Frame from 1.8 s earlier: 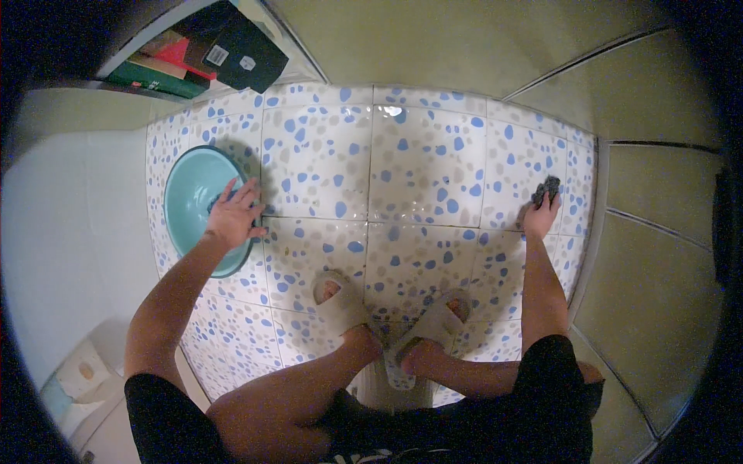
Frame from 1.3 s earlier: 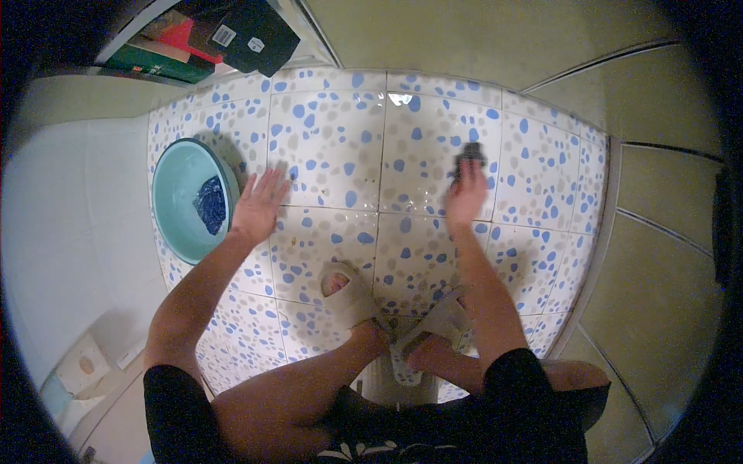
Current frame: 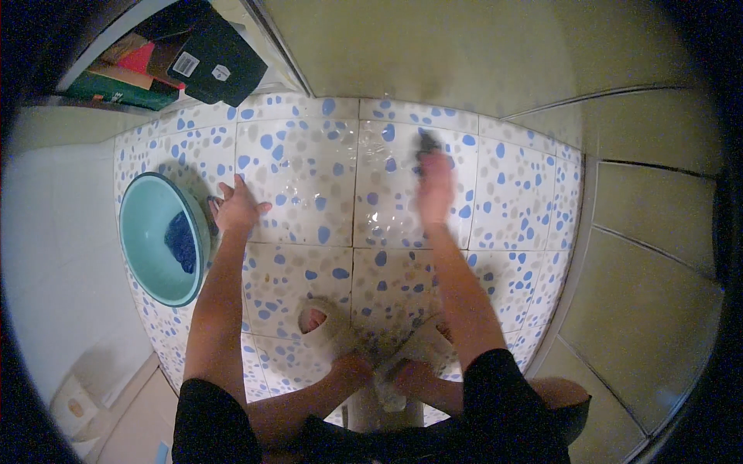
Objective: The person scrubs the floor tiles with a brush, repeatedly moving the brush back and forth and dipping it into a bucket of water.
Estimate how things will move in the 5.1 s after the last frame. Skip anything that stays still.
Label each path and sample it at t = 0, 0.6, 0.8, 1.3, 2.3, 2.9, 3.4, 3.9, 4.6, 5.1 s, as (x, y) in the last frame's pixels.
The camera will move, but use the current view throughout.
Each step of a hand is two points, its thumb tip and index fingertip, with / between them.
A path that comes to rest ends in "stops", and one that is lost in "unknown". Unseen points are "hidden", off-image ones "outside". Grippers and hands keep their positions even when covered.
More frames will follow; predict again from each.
dark steel wool scrubber: (428, 147) (361, 111) (327, 119) (456, 117) (481, 167) (467, 219) (334, 255) (444, 247) (342, 262) (369, 241)
left hand: (268, 207)/(235, 174) (273, 203)/(240, 169) (266, 208)/(234, 174) (273, 206)/(238, 172) (274, 204)/(241, 170) (265, 192)/(254, 154) (374, 203)/(362, 173) (358, 216)/(351, 178) (353, 216)/(348, 175) (353, 217)/(346, 174)
right hand: (426, 180)/(424, 159) (364, 129)/(360, 112) (339, 144)/(334, 126) (457, 123)/(468, 109) (471, 186)/(480, 169) (455, 241)/(466, 223) (335, 267)/(332, 256) (427, 266)/(440, 250) (353, 281)/(347, 273) (385, 260)/(377, 251)

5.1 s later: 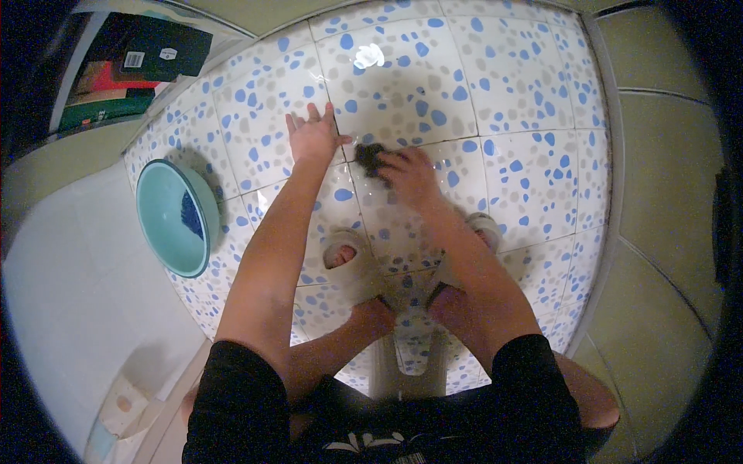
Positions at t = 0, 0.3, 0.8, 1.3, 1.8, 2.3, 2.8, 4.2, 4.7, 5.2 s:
dark steel wool scrubber: (371, 160) (471, 122) (474, 138) (499, 126) (511, 177) (543, 138) (377, 198) (458, 170) (511, 218) (445, 197)
left hand: (348, 140)/(328, 102) (350, 137)/(326, 92) (345, 141)/(319, 95) (339, 140)/(315, 95) (340, 140)/(314, 99) (343, 142)/(317, 103) (371, 163)/(348, 125) (349, 265)/(326, 218) (349, 262)/(327, 214) (357, 288)/(331, 252)
right hand: (395, 177)/(383, 168) (471, 150)/(471, 133) (475, 166)/(479, 149) (496, 154)/(499, 136) (528, 199)/(525, 193) (539, 162)/(542, 143) (389, 214)/(385, 206) (463, 199)/(461, 178) (496, 241)/(508, 222) (438, 224)/(440, 208)

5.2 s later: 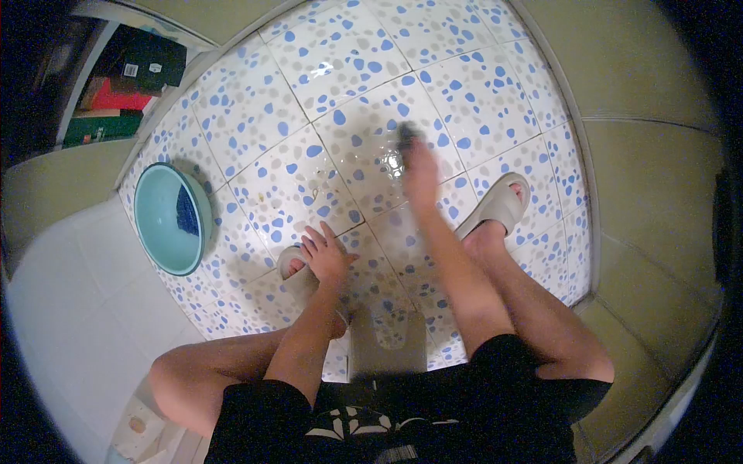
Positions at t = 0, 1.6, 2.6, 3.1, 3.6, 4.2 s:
dark steel wool scrubber: (407, 138) (474, 187) (333, 198) (467, 155) (347, 201) (484, 129)
left hand: (355, 255)/(320, 222) (357, 255)/(325, 219) (352, 254)/(320, 219) (353, 249)/(348, 215) (330, 193)/(313, 162) (374, 167)/(350, 117)
right hand: (410, 164)/(407, 149) (466, 209)/(472, 193) (345, 211)/(341, 195) (466, 179)/(466, 163) (349, 217)/(346, 203) (477, 152)/(486, 135)

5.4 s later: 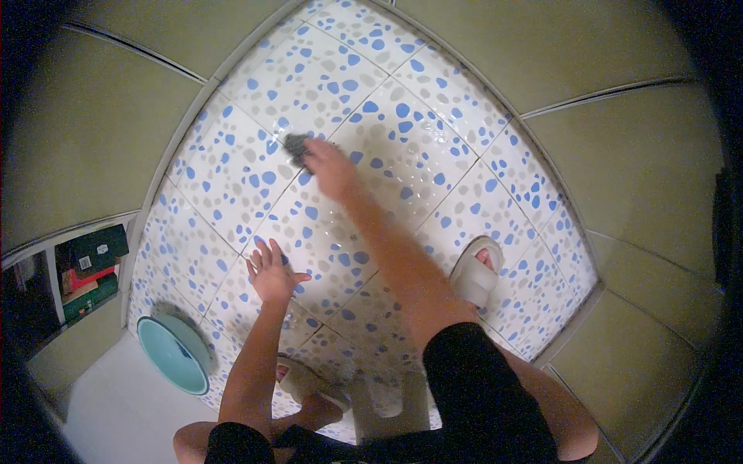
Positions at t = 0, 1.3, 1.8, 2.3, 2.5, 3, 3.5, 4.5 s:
dark steel wool scrubber: (298, 148) (255, 178) (386, 107) (231, 191) (385, 97) (217, 222) (452, 140) (442, 210)
left hand: (315, 275)/(277, 235) (318, 275)/(280, 236) (323, 269)/(286, 230) (323, 259)/(293, 228) (324, 272)/(288, 231) (319, 265)/(288, 233) (322, 270)/(285, 229) (325, 285)/(293, 250)
right hand: (331, 158)/(324, 143) (271, 184)/(266, 175) (382, 131)/(380, 112) (248, 200)/(242, 189) (375, 124)/(376, 100) (232, 225)/(227, 215) (443, 167)/(448, 146) (440, 237)/(442, 215)

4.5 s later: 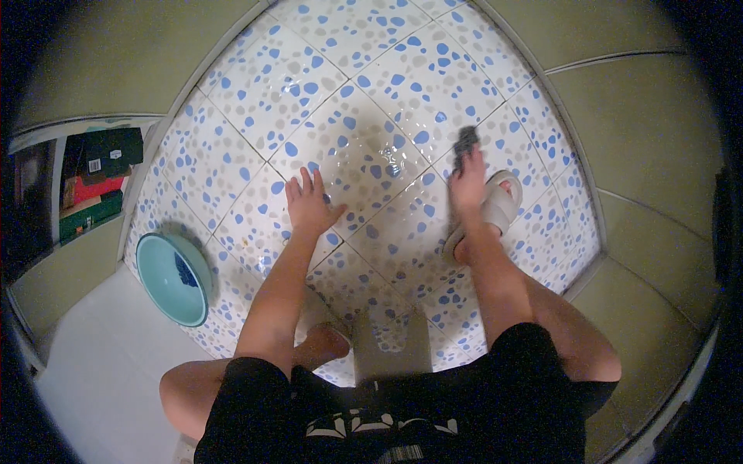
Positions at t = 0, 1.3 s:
dark steel wool scrubber: (466, 144) (326, 229)
left hand: (346, 205)/(318, 167) (314, 164)/(304, 142)
right hand: (462, 170)/(465, 148) (339, 239)/(337, 229)

